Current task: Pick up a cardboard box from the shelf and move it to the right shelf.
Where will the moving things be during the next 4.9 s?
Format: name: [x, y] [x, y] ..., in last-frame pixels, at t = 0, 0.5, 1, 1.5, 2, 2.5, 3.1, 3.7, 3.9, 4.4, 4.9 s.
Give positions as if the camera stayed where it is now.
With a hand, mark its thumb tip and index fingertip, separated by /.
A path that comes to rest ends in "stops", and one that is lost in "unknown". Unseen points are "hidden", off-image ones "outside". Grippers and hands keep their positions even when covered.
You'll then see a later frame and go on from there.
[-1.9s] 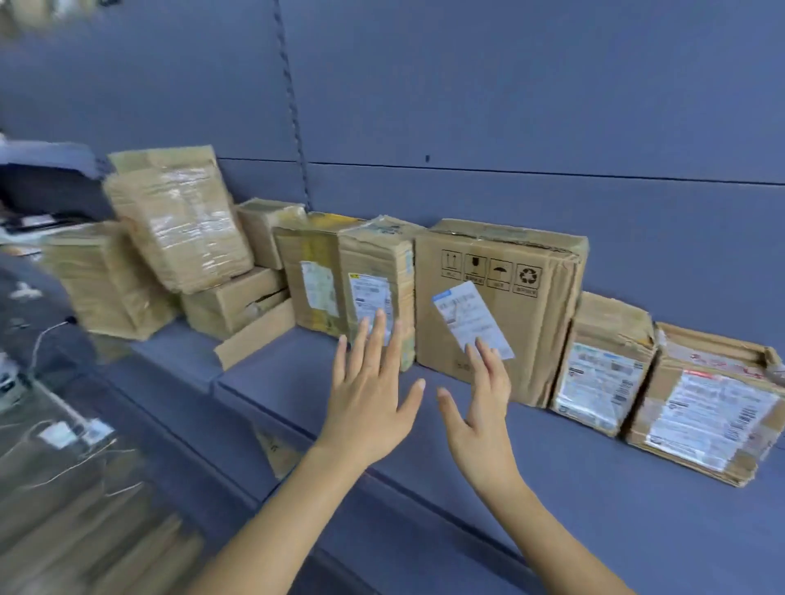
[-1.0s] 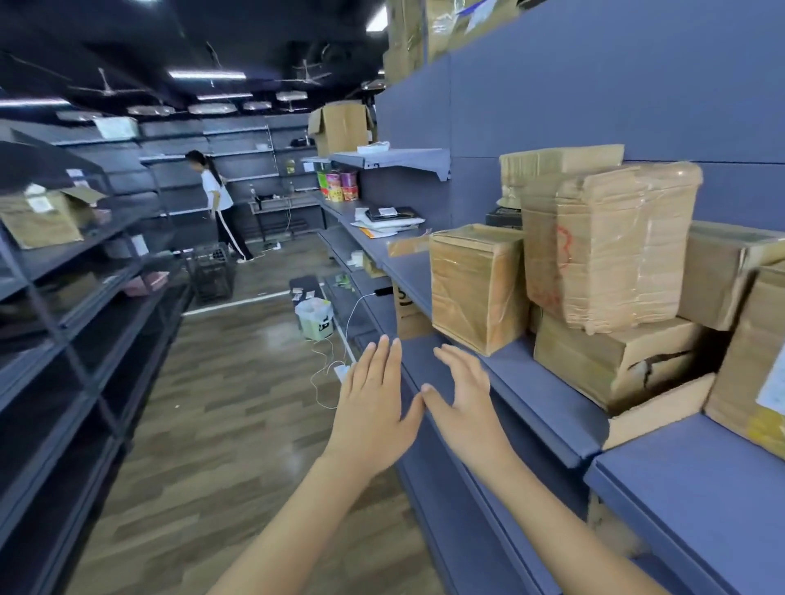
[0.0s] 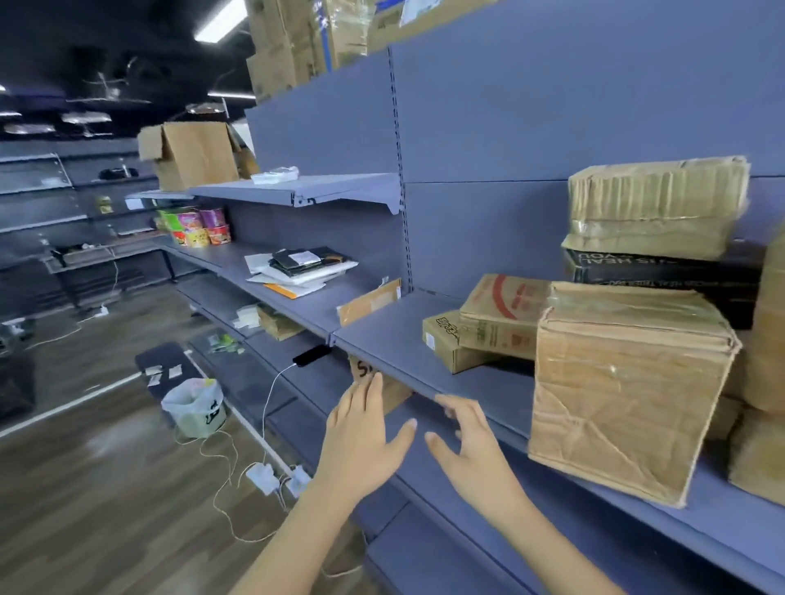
flat cardboard box with black lettering: [454, 341] [454, 341] [449, 326] [417, 304] [374, 266] [398, 264] [424, 300] [464, 422] [538, 577] hidden hidden
cardboard box with red stripe: [505, 314] [505, 314] [504, 309] [498, 299] [463, 325] [440, 321] [440, 321] [440, 321] [440, 321] hidden hidden
left hand: [411, 411]/[375, 362] [413, 372]/[395, 332] [449, 357]/[421, 303] [387, 305]/[386, 278] [330, 260]/[350, 277] [349, 268]/[381, 285] [375, 294]/[393, 300] [430, 368]/[436, 370] [454, 464]/[459, 474] unknown
right hand: [422, 429]/[428, 392] [473, 329]/[501, 350] [490, 308]/[495, 324] [487, 313]/[506, 321] [452, 327]/[502, 358] [367, 285]/[395, 276] [397, 304]/[416, 298] [415, 443]/[454, 432] outside unknown

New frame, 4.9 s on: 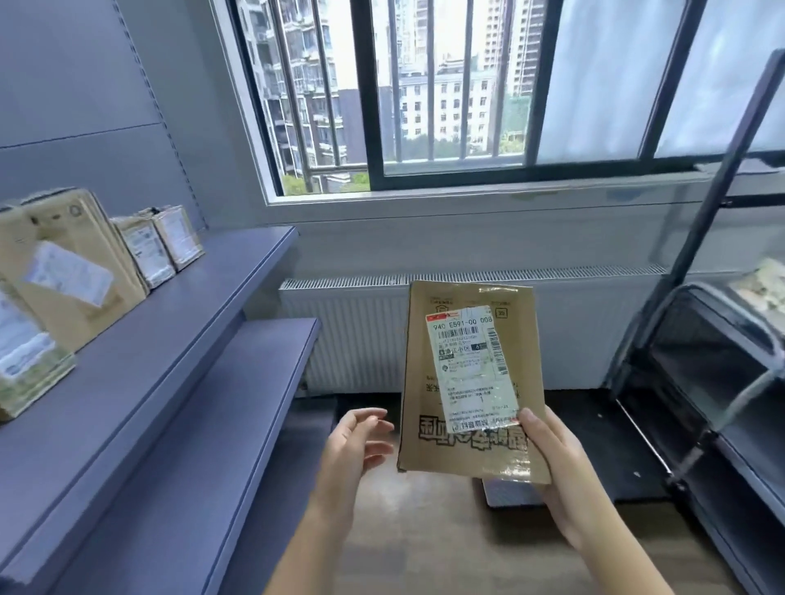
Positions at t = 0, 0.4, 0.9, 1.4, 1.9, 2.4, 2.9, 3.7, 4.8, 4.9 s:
flat cardboard box with black lettering: [472, 380] [454, 292] [374, 231] [303, 200] [262, 187] [255, 186] [222, 188] [185, 198] [206, 188] [206, 188]
left hand: [373, 420]/[388, 415] [415, 324]/[417, 329] [358, 271]/[352, 279] [296, 236]/[287, 234] [228, 182]/[224, 164] [222, 185]/[219, 167] [191, 186]/[182, 173] [155, 194]/[145, 184] [229, 246]/[199, 239] [228, 253]/[197, 246]
right hand: [512, 412]/[492, 396] [481, 309]/[469, 308] [396, 238]/[385, 240] [329, 222]/[317, 209] [286, 225]/[269, 204] [272, 228]/[255, 201] [241, 229]/[229, 211] [206, 235]/[206, 231] [245, 253]/[218, 238] [239, 257]/[207, 239]

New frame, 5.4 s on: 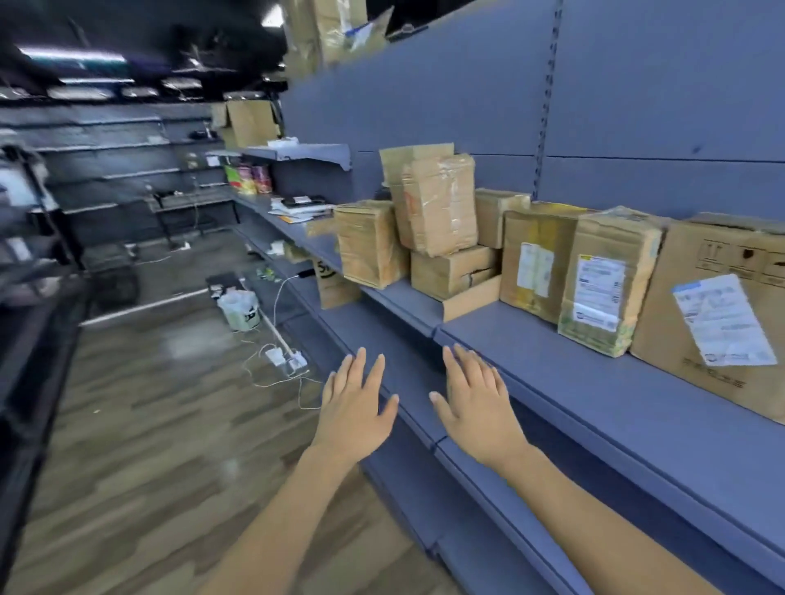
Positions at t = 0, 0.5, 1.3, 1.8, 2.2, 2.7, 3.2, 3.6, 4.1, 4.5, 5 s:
cardboard box with red stripe: hidden [347, 235] [347, 235] [347, 235] [359, 231] [359, 241] [346, 216] [328, 217] [332, 224] [329, 231] [313, 236]
left hand: [394, 387]/[377, 345] [305, 346]/[293, 318] [280, 281]/[277, 266] [299, 262]/[302, 249] [321, 237]/[326, 227] [354, 224]/[357, 225] [339, 204]/[337, 191] [332, 243]/[330, 219] [330, 207]/[335, 203] [326, 223]/[334, 224] [311, 226]/[322, 229]
right hand: [432, 387]/[447, 341] [312, 349]/[327, 315] [297, 276]/[307, 262] [330, 251]/[351, 244] [367, 234]/[378, 238] [370, 244]/[373, 238] [366, 239]/[369, 228] [338, 218]/[364, 224] [340, 229]/[359, 232] [337, 231]/[357, 234] [323, 239]/[336, 235]

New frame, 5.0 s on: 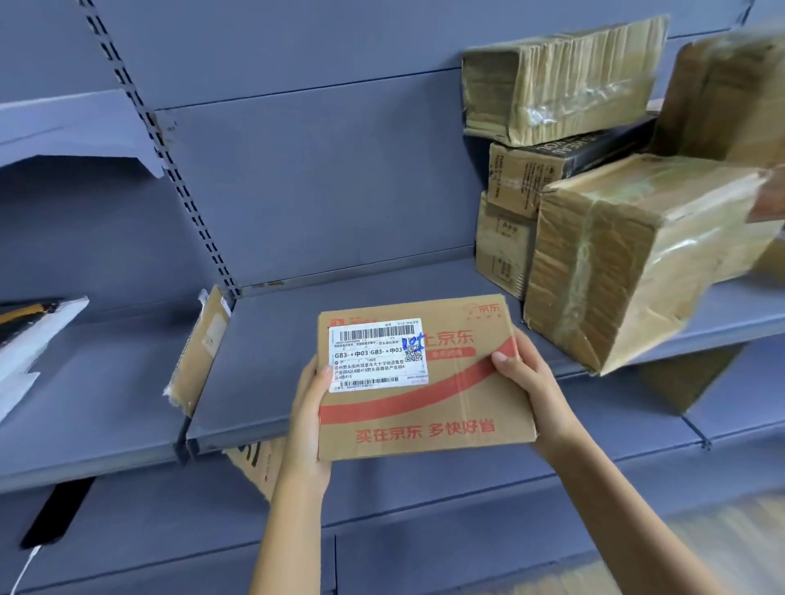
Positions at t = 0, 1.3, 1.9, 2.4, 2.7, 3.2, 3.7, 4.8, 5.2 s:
cardboard box with red stripe: [423, 377] hidden outside outside outside outside outside [755, 220] [758, 218]
left hand: [333, 364]/[342, 349] outside outside outside outside outside outside outside/[780, 163] outside

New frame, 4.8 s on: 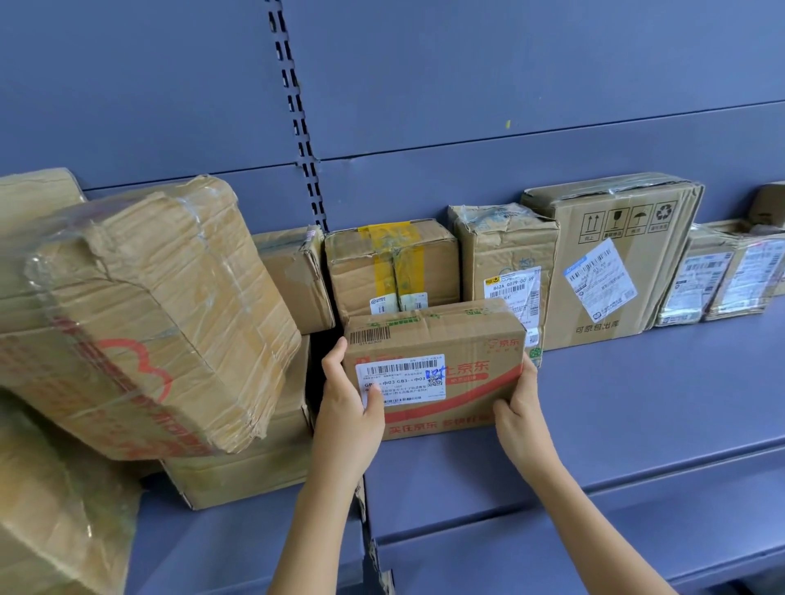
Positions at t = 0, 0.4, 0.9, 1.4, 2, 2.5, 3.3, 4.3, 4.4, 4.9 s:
cardboard box with red stripe: [434, 371] [434, 369] [435, 367] [435, 366] [417, 373] stops
wrinkled tan cardboard box: [37, 196] [37, 196] [37, 196] [37, 196] [37, 196] [37, 196] [37, 196] outside outside outside
left hand: [373, 379]/[348, 335] [388, 369]/[376, 322] [395, 370]/[369, 321] [411, 395]/[354, 334] [446, 495]/[374, 436] outside outside outside outside outside
right hand: [506, 407]/[507, 345] [510, 382]/[520, 338] [491, 380]/[521, 334] [487, 382]/[516, 344] [518, 471]/[531, 413] outside outside outside outside outside

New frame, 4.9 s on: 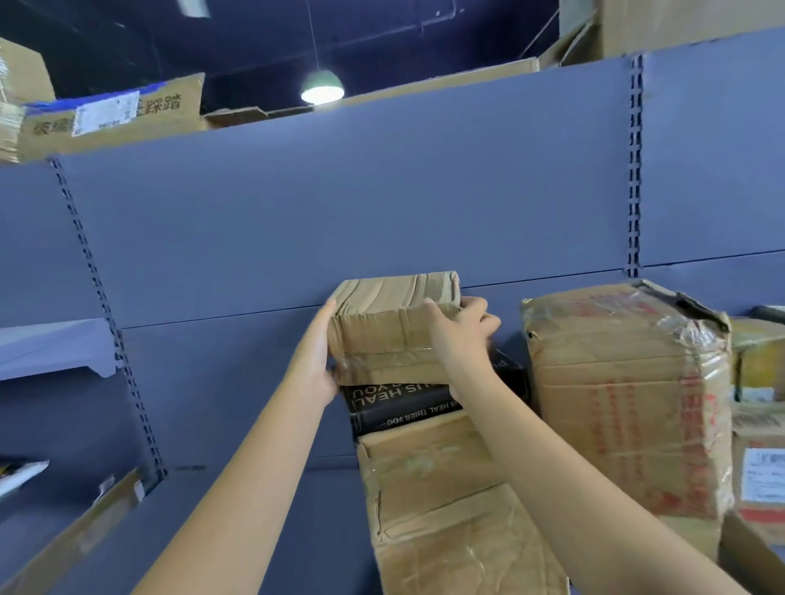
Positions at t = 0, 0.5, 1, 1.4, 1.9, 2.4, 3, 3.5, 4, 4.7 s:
wrinkled tan cardboard box: [395, 329] [348, 284] [333, 313] [351, 302] [390, 300] outside hidden hidden outside outside
left hand: [338, 294]/[345, 308] [270, 308]/[293, 303] [338, 397]/[278, 392] [319, 447]/[236, 411] [198, 380]/[260, 329] outside unknown
right hand: [427, 295]/[455, 297] [416, 311]/[424, 274] [317, 310]/[388, 295] [341, 347]/[377, 293] [415, 400]/[440, 287] unknown

